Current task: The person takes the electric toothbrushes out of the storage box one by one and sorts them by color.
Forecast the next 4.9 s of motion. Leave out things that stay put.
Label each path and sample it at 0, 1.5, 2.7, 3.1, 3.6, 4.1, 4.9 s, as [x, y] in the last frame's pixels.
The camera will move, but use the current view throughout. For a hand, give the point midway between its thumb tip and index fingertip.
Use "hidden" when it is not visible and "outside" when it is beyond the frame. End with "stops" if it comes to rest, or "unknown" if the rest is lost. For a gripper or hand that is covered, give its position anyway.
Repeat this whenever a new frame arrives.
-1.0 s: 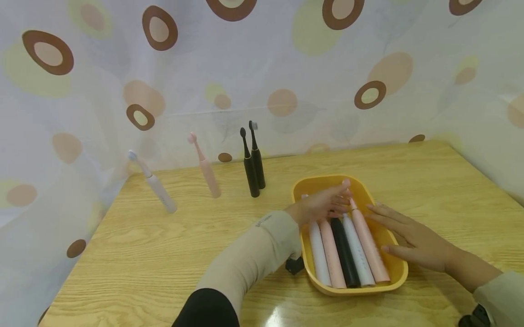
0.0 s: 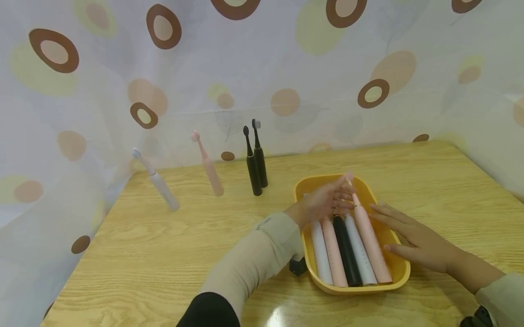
pink electric toothbrush: [368, 233] [368, 233] [346, 207] [324, 196] [296, 188] [264, 182] [224, 183]
left hand: [354, 183] [366, 215] [342, 185] [322, 175] [294, 170] [265, 168] [229, 171]

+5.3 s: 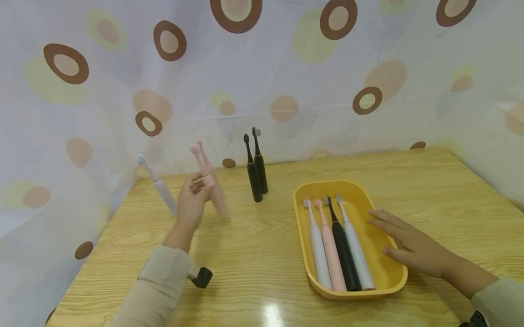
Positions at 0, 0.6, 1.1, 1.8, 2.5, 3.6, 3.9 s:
left hand: [218, 178] [210, 176] [208, 177] [212, 178] [212, 179] [201, 182] [203, 183]

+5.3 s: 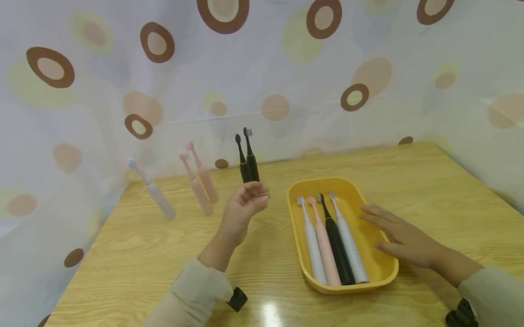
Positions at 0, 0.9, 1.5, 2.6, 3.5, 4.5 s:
left hand: [271, 192] [308, 200] [320, 199] [327, 197] [332, 200] [328, 213]

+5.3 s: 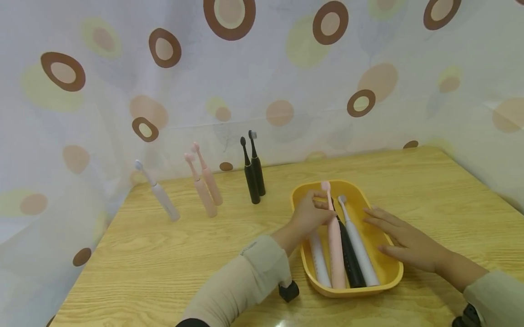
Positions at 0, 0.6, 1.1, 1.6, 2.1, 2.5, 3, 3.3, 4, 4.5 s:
pink electric toothbrush: [335, 237] [335, 235] [340, 236] [337, 226] [319, 212] [295, 202] [268, 203] [249, 201] [219, 205] [205, 203]
left hand: [336, 204] [337, 210] [346, 222] [342, 210] [319, 192] [297, 182] [268, 185] [252, 185] [224, 191] [211, 191]

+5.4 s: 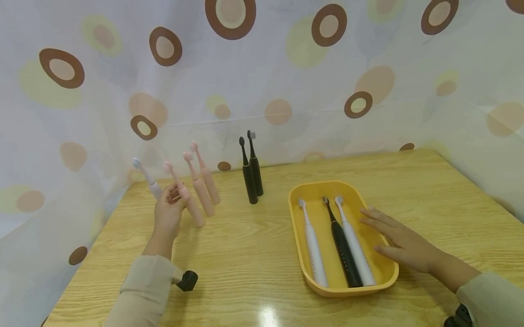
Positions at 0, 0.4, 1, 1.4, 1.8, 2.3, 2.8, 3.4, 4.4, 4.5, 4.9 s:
left hand: [194, 188] [195, 186] [195, 187] [196, 188] [192, 185] [187, 186] [198, 196] [228, 198] [307, 206] [313, 208] [326, 215]

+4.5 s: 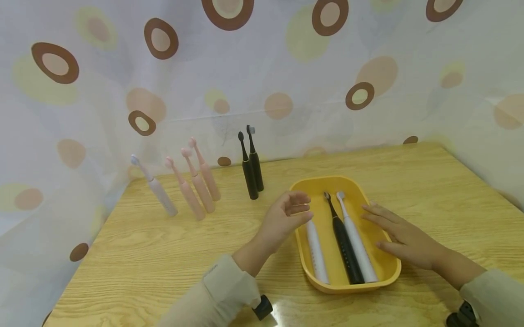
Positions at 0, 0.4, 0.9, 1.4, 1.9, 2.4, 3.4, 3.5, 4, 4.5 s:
black electric toothbrush: [342, 237] [342, 237] [342, 237] [342, 237] [342, 237] [344, 238] [343, 233] [344, 232] [343, 229] [339, 220]
left hand: [314, 203] [328, 210] [336, 207] [344, 207] [345, 214] [348, 218] [351, 211] [351, 213] [349, 209] [347, 198]

